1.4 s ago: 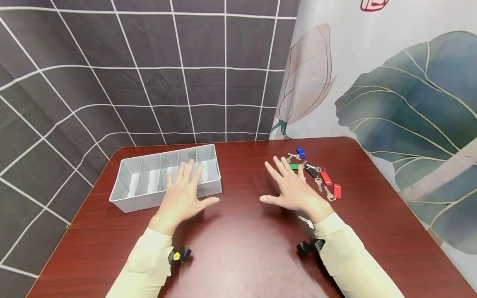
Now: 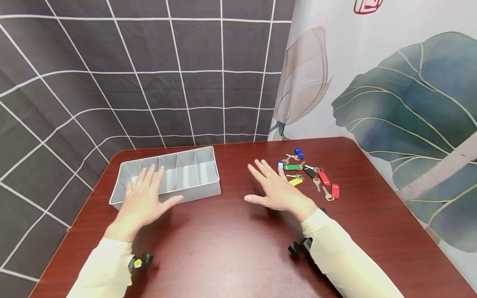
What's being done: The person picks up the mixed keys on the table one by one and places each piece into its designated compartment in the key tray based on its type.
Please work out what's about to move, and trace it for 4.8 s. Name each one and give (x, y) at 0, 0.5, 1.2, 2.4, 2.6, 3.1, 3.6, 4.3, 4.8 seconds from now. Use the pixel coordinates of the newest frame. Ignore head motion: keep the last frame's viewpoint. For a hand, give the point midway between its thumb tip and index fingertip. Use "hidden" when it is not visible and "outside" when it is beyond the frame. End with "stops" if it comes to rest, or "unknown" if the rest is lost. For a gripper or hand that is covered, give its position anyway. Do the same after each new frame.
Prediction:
gray five-compartment tray: (165, 180) (165, 180) (168, 179) (170, 179) (173, 180) (182, 182) (190, 182) (203, 185) (214, 187)
left hand: (174, 181) (146, 175) (144, 169) (140, 167) (143, 167) (153, 168) (162, 170) (174, 172) (185, 173)
right hand: (249, 181) (223, 177) (207, 161) (204, 162) (207, 162) (217, 165) unknown

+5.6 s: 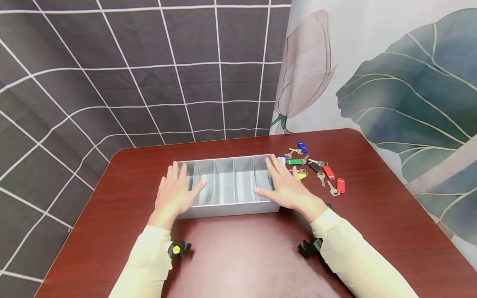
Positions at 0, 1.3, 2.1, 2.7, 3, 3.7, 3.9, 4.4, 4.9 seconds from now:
right hand: (264, 173) (275, 164) (312, 149) (332, 152) (335, 157) (333, 167) (333, 170) (333, 172) (334, 174)

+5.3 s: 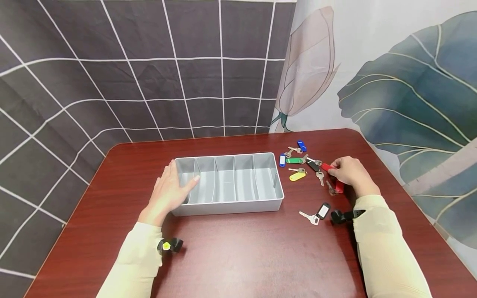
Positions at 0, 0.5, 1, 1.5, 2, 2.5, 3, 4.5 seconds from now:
key with red tag: (326, 166) (326, 164) (326, 159) (326, 151) (324, 145) (317, 142) (307, 142) (257, 147)
right hand: (334, 172) (333, 167) (335, 157) (338, 150) (338, 143) (331, 139) (322, 139) (265, 140)

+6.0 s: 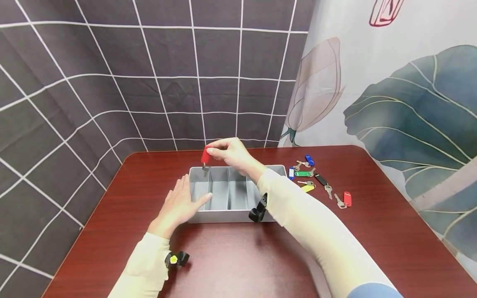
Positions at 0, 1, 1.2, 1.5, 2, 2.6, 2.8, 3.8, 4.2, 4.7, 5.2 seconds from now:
key with red tag: (206, 157) (206, 172) (205, 174) (205, 175) (203, 190) stops
right hand: (209, 150) (208, 165) (208, 168) (208, 170) (209, 170) (209, 165) (209, 160) (274, 156) (295, 159) (321, 158) (338, 155)

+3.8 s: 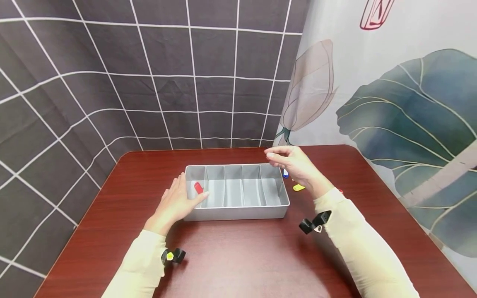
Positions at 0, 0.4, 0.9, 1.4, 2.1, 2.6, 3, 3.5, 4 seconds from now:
right hand: (269, 154) (290, 157) (315, 156) (331, 153) (348, 158) (349, 168) (345, 183) (343, 191) (341, 189)

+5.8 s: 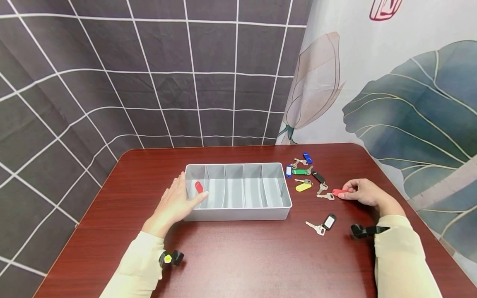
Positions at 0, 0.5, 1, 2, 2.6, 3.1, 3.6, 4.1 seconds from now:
key with red tag: (336, 193) (337, 190) (336, 186) (333, 179) (332, 173) (330, 171) (325, 170) (319, 170)
right hand: (345, 196) (345, 196) (344, 188) (344, 177) (345, 169) (341, 166) (336, 166) (329, 165)

